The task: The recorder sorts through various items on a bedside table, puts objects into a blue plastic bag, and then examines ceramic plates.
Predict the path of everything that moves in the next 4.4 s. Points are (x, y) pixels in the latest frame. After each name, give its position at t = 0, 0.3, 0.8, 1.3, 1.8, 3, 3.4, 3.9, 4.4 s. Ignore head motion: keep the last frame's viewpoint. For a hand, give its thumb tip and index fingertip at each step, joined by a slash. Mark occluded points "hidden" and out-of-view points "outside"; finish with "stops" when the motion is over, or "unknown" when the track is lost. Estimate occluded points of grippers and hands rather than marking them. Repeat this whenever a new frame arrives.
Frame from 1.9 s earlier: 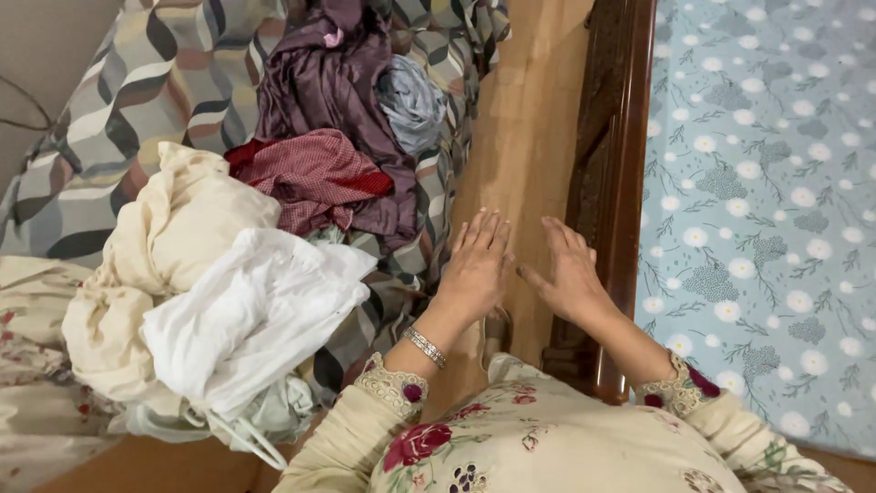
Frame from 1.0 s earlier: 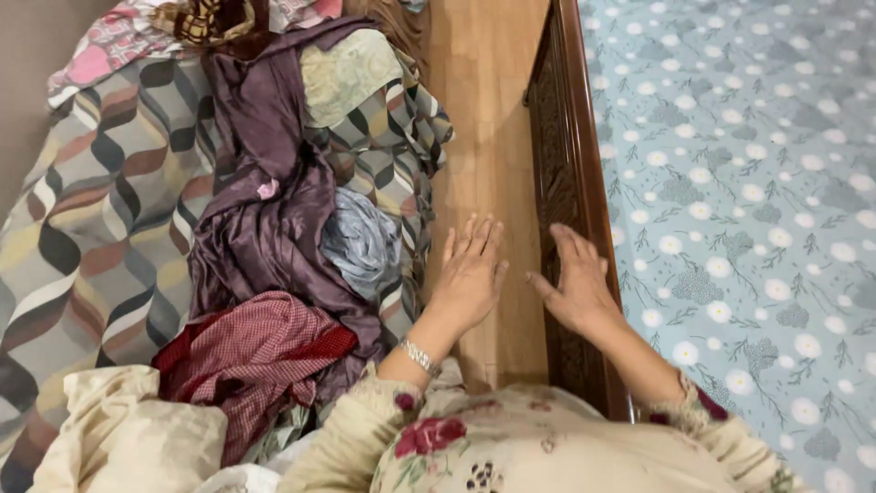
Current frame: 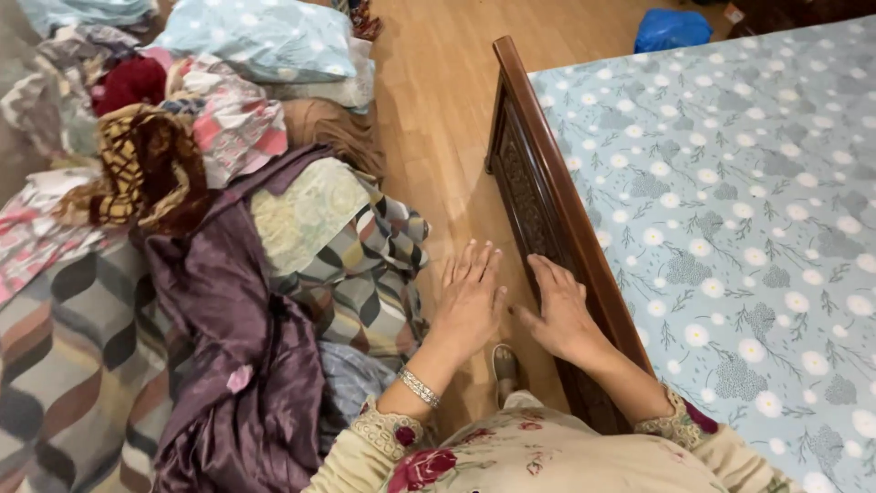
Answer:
left hand: (501, 290)/(494, 251) (515, 216)/(508, 182) (507, 121)/(497, 96) (454, 39)/(447, 22) outside outside outside outside outside
right hand: (517, 311)/(535, 254) (526, 234)/(545, 188) (512, 136)/(524, 95) (461, 66)/(472, 30) (448, 16)/outside outside outside outside outside

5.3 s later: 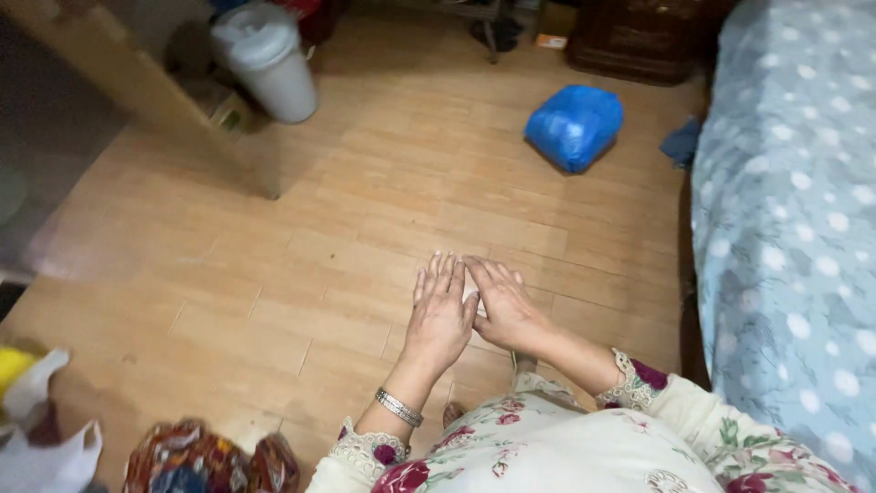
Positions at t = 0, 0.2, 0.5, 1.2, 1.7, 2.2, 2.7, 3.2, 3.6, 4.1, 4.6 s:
left hand: (475, 296)/(457, 259) (522, 265)/(506, 229) (583, 208)/(570, 178) (646, 107)/(641, 77) (650, 41)/(653, 18) (651, 43)/(655, 23) (680, 19)/(680, 1) (644, 50)/(639, 41) (607, 76)/(602, 64) (596, 99)/(591, 91) (588, 94)/(579, 96)
right hand: (473, 312)/(466, 259) (516, 279)/(516, 230) (574, 224)/(577, 178) (637, 124)/(645, 84) (645, 56)/(657, 25) (650, 46)/(666, 19) (682, 17)/outside (646, 44)/(646, 34) (605, 77)/(619, 69) (606, 100)/(622, 98) (591, 113)/(594, 119)

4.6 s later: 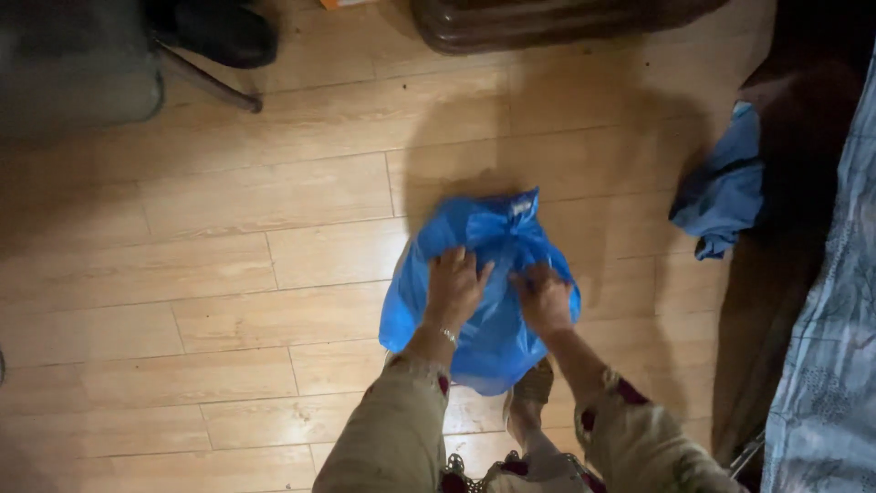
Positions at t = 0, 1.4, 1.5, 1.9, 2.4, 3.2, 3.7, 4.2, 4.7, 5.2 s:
knotted bright blue plastic bag: (485, 290) outside outside hidden hidden hidden hidden hidden hidden hidden
left hand: (492, 263)/(472, 261) outside outside unknown
right hand: (512, 278)/(523, 278) outside outside outside outside unknown

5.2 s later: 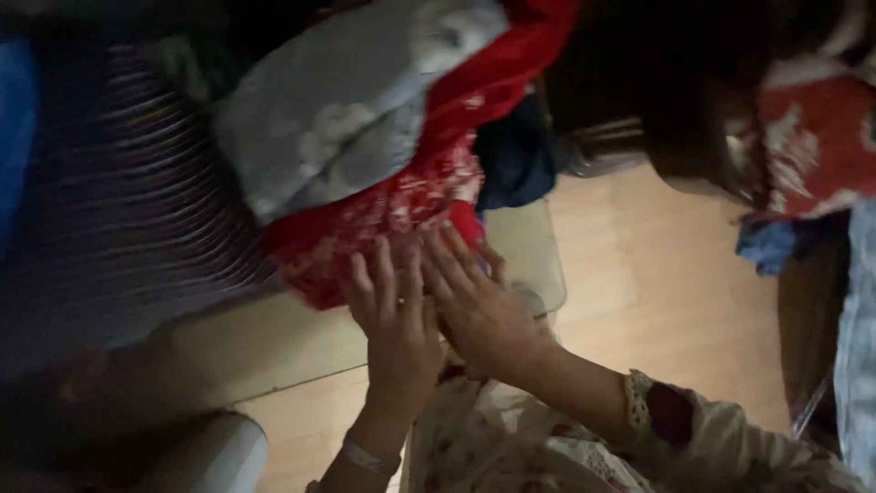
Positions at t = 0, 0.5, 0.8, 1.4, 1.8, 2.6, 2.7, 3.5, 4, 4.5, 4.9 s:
left hand: (428, 292)/(406, 246) (648, 323)/(661, 269) (751, 367)/(766, 316) outside outside outside outside outside outside outside outside
right hand: (438, 312)/(419, 249) (637, 324)/(660, 267) (741, 367)/(771, 317) outside outside outside outside outside outside outside outside

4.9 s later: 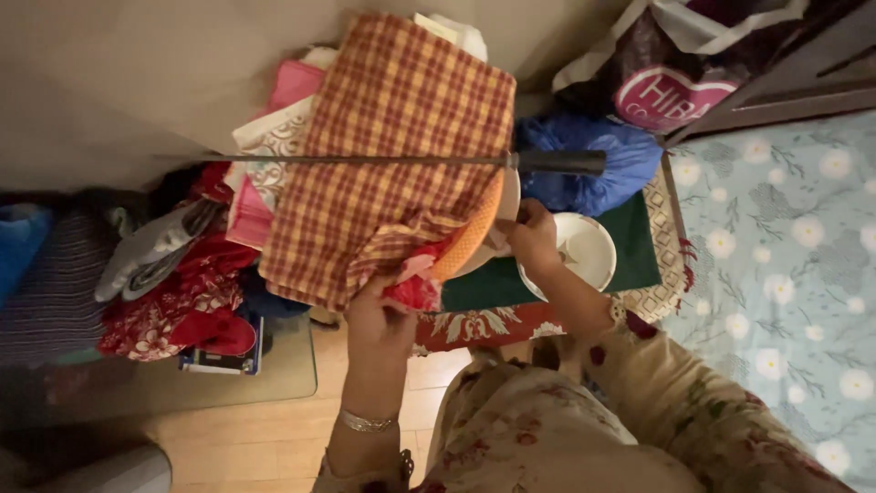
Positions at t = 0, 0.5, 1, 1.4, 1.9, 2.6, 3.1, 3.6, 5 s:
orange basket piled with plaid cloth and a metal rod: (390, 167) (387, 170) (419, 180) (431, 189) (441, 183) stops
large patterned ceramic plate: (490, 226) (474, 264) (543, 335) (573, 351) (631, 361) (629, 316) (561, 295) (564, 292) (692, 452)
small white ceramic bowl with star motif: (569, 256) (569, 256) (569, 256) (569, 256) (568, 259) (539, 320) (589, 309) (574, 303) (710, 489)
left hand: (397, 275)/(403, 262) (380, 274)/(382, 265) (411, 271)/(412, 262) (442, 287)/(454, 271) (545, 275)/(536, 276) (502, 322)/(507, 317) (548, 309)/(546, 302) (526, 297)/(490, 263) (643, 416)/(662, 340)
right hand: (501, 219)/(509, 209) (532, 297)/(530, 292) (624, 354)/(619, 353) (648, 371)/(642, 361) (698, 377)/(688, 368) (688, 370)/(666, 348) (617, 336)/(611, 322) (618, 321)/(625, 306) outside

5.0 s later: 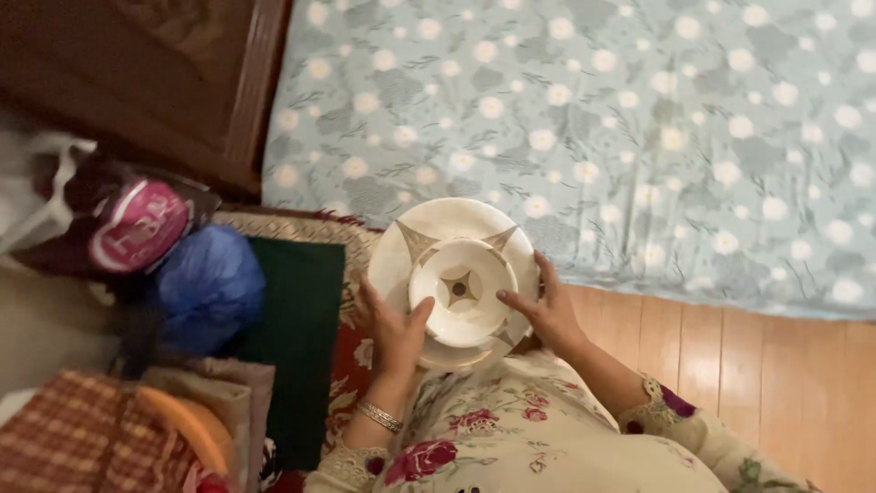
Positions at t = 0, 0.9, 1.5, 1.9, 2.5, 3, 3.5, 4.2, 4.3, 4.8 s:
large patterned ceramic plate: (453, 281) (817, 318) outside outside outside outside outside outside outside outside
small white ceramic bowl with star motif: (461, 292) outside outside outside outside outside outside outside outside outside
left hand: (431, 301)/(359, 274) (783, 320)/(763, 248) outside outside outside outside outside outside outside outside
right hand: (500, 296)/(532, 253) (869, 366)/outside outside outside outside outside outside outside outside outside

